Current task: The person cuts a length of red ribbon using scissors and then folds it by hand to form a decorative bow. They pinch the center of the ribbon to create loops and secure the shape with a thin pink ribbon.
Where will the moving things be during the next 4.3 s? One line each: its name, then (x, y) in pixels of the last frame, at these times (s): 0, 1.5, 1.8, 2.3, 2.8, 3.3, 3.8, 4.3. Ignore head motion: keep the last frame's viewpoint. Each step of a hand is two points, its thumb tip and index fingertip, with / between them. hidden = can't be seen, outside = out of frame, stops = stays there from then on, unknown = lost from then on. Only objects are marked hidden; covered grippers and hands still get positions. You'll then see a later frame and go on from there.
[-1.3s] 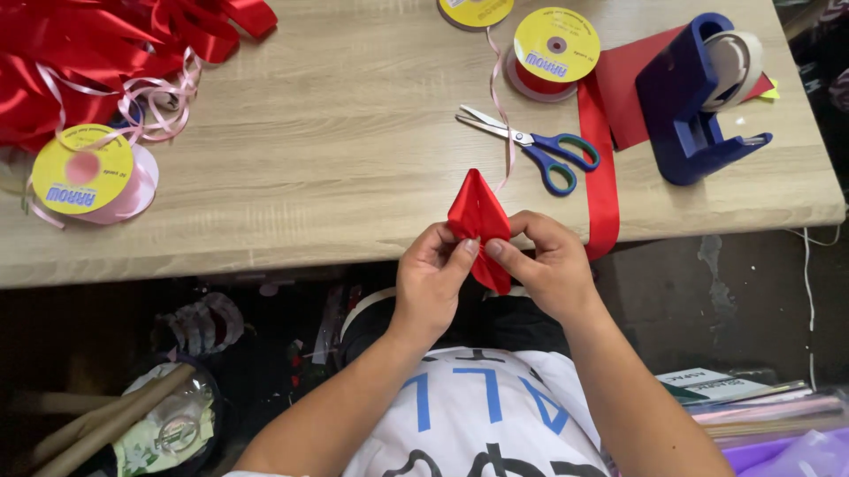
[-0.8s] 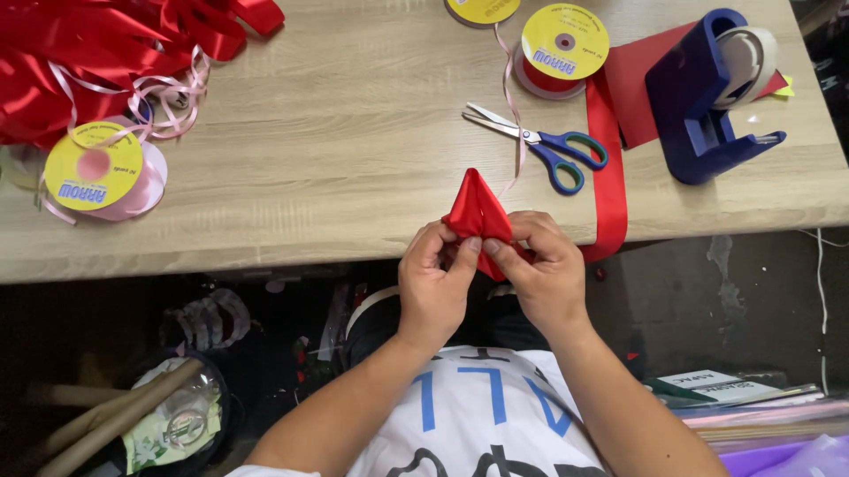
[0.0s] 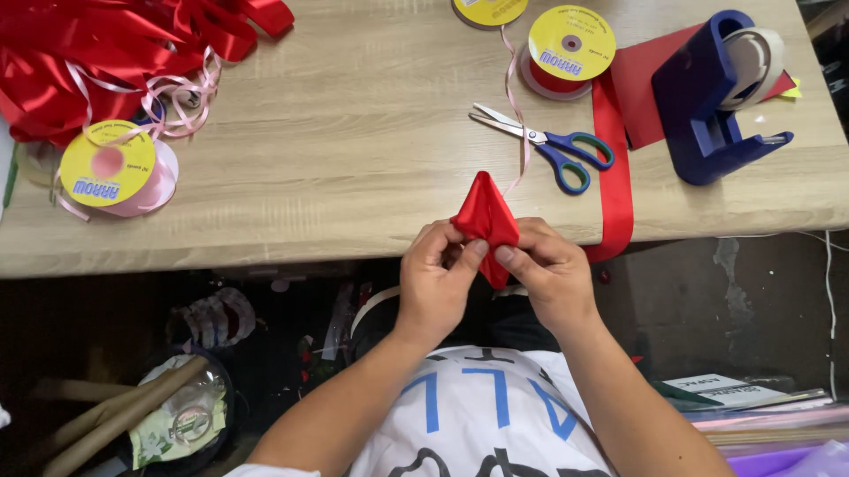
left hand: (483, 239)/(471, 248) (488, 247)/(475, 253) (486, 244)/(484, 252) (487, 249)/(480, 256) (484, 242)/(484, 254) (489, 242)/(488, 251) (493, 241)/(488, 251) (483, 233)/(473, 240)

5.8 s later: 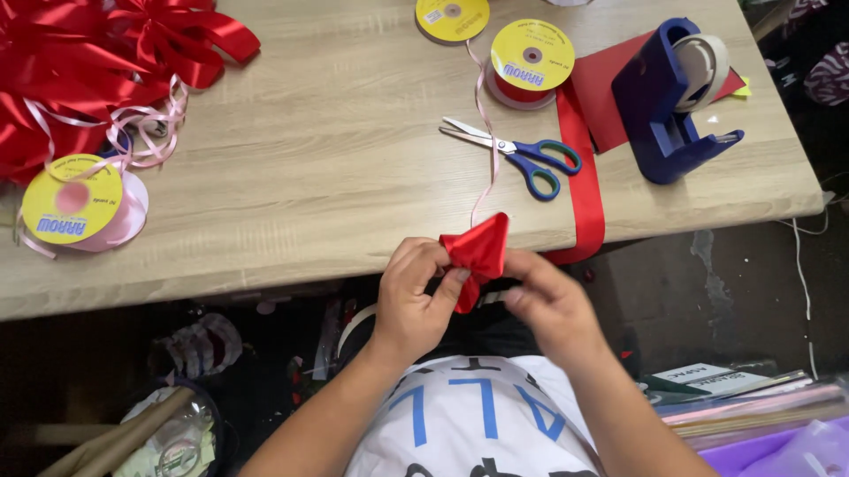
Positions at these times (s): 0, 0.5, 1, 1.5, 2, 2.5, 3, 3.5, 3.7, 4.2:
red satin ribbon bow: (474, 260) (480, 266) (478, 284) (469, 271) (459, 259) (455, 243) (441, 246) (433, 236) (411, 208) (435, 239)
left hand: (467, 264)/(458, 268) (468, 275)/(462, 270) (471, 280)/(476, 274) (471, 269)/(471, 269) (447, 253)/(446, 251) (454, 240)/(456, 243) (429, 243)/(427, 246) (422, 228)/(429, 231) (399, 197)/(405, 197) (425, 236)/(446, 224)
right hand: (506, 291)/(496, 255) (536, 214)/(484, 209) (485, 259)/(455, 216) (477, 227)/(460, 172) (487, 278)/(484, 275) (439, 295)/(446, 282) (488, 275)/(482, 258) (475, 299)/(474, 278) (477, 302)/(475, 280) (535, 281)/(507, 272)

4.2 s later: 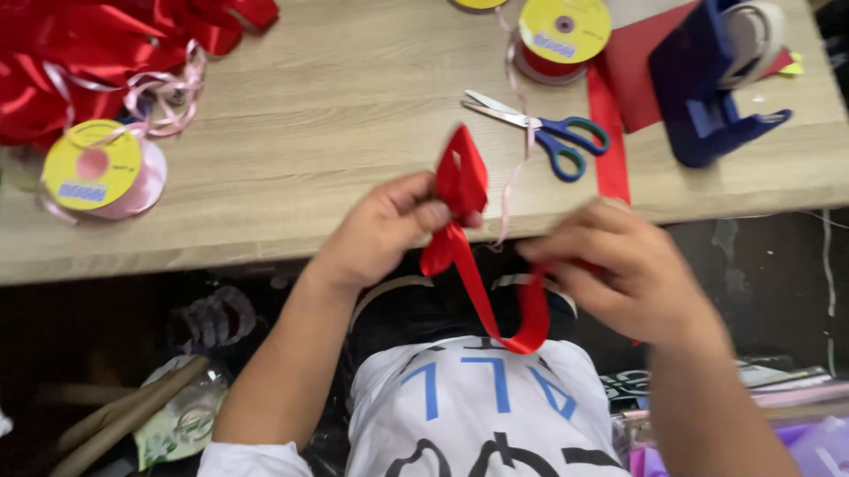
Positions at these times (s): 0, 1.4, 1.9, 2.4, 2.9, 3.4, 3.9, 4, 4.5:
red satin ribbon bow: (456, 215) (492, 233) (494, 221) (493, 216) (489, 211) (497, 229) (501, 229) (505, 232) (506, 242)
left hand: (446, 211)/(468, 199) (482, 219)/(481, 227) (482, 207)/(482, 215) (479, 218)/(480, 226) (477, 214)/(475, 223) (488, 229)/(480, 233) (496, 231)/(492, 239) (497, 238)/(491, 245) (498, 238)/(499, 245)
right hand: (558, 261)/(529, 251) (512, 239)/(516, 227) (515, 239)/(511, 231) (500, 229)/(508, 225) (491, 231)/(504, 222) (499, 244)/(507, 240) (510, 239)/(514, 230) (510, 242)/(518, 231) (511, 248)/(515, 242)

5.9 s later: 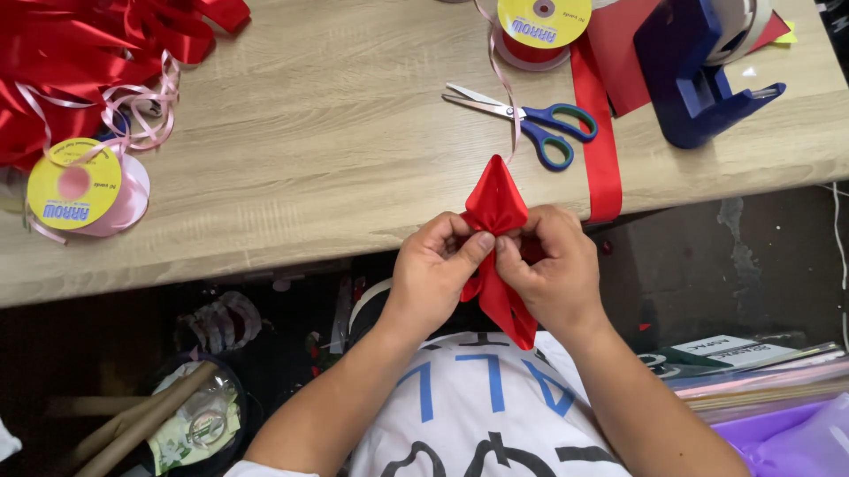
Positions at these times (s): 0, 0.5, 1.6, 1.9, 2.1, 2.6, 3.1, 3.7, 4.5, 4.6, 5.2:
red satin ribbon bow: (496, 233) (489, 227) (473, 230) (474, 236) (475, 241) (476, 247) (472, 240) (465, 223) (454, 221) (453, 224) (452, 229)
left hand: (487, 237)/(479, 244) (483, 231)/(480, 241) (466, 233)/(465, 240) (471, 241)/(463, 248) (468, 243)/(462, 247) (475, 248)/(476, 242) (465, 235)/(469, 226) (444, 212)/(451, 211) (441, 208)/(446, 211) (439, 211)/(444, 214) (429, 224)/(435, 221)
right hand: (497, 239)/(508, 234) (495, 230)/(506, 231) (510, 279)/(477, 240) (509, 274)/(481, 241) (504, 276)/(478, 245) (503, 283)/(476, 252) (509, 267)/(491, 234) (528, 261)/(521, 229) (484, 299)/(496, 240) (497, 289)/(506, 238) (487, 248)/(491, 231)

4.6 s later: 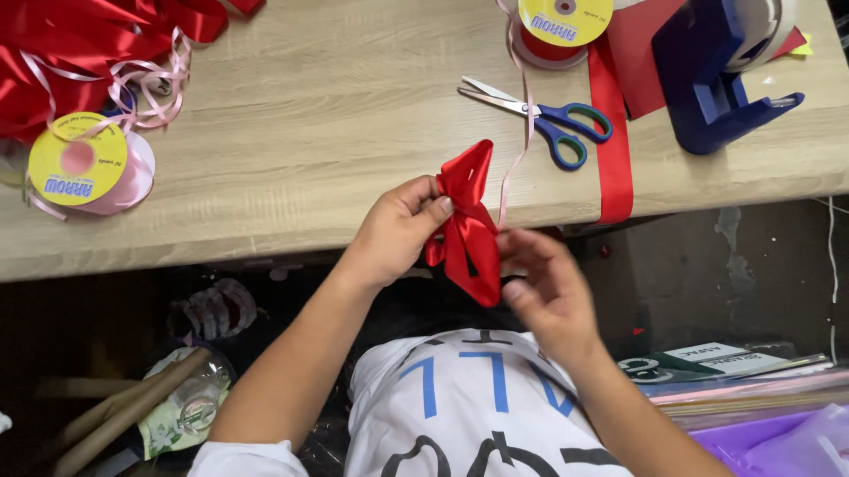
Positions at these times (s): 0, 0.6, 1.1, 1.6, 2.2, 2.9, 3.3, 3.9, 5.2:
red satin ribbon bow: (467, 215) (466, 219) (484, 209) (479, 218) (516, 221) (490, 261) (452, 217) (490, 222) (486, 219)
left hand: (452, 201)/(458, 204) (445, 212)/(450, 210) (464, 201)/(468, 203) (470, 214)/(473, 218) (497, 220)/(488, 226) (473, 259)/(482, 263) (440, 215)/(450, 214) (476, 223)/(483, 221) (470, 216)/(476, 215)
right hand: (509, 282)/(519, 231) (499, 241)/(504, 224) (509, 208)/(487, 199) (509, 184)/(490, 181) (578, 239)/(596, 221) (638, 227)/(652, 232) (537, 185)/(546, 182) (513, 165)/(519, 169) (578, 170)/(564, 173)

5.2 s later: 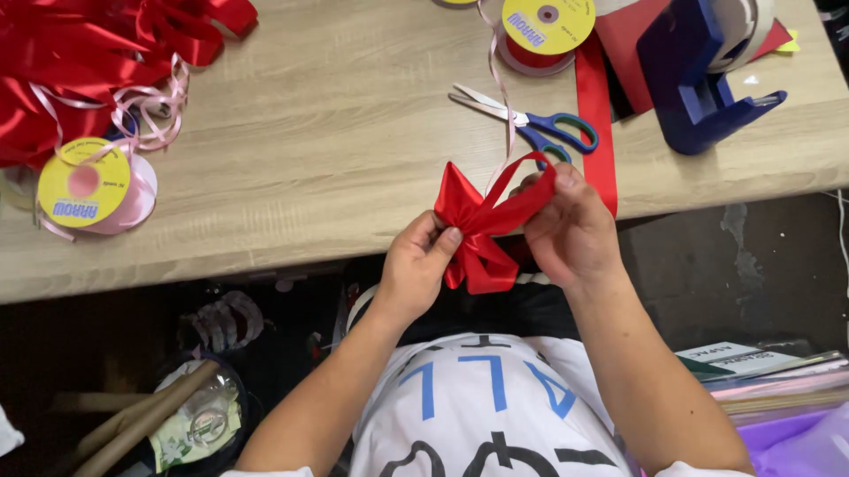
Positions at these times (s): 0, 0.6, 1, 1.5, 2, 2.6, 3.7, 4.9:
left hand: (459, 226)/(466, 225) (459, 217)/(466, 220) (447, 215)/(453, 219) (449, 222)/(454, 223) (450, 223)/(455, 227) (465, 233)/(463, 236) (474, 246)/(465, 249) (475, 239)/(481, 243)
right hand: (563, 177)/(550, 181) (478, 220)/(482, 218) (479, 241)/(481, 226) (464, 224)/(474, 223) (460, 234)/(472, 226) (479, 246)/(484, 223) (484, 251)/(497, 225) (481, 254)/(495, 249)

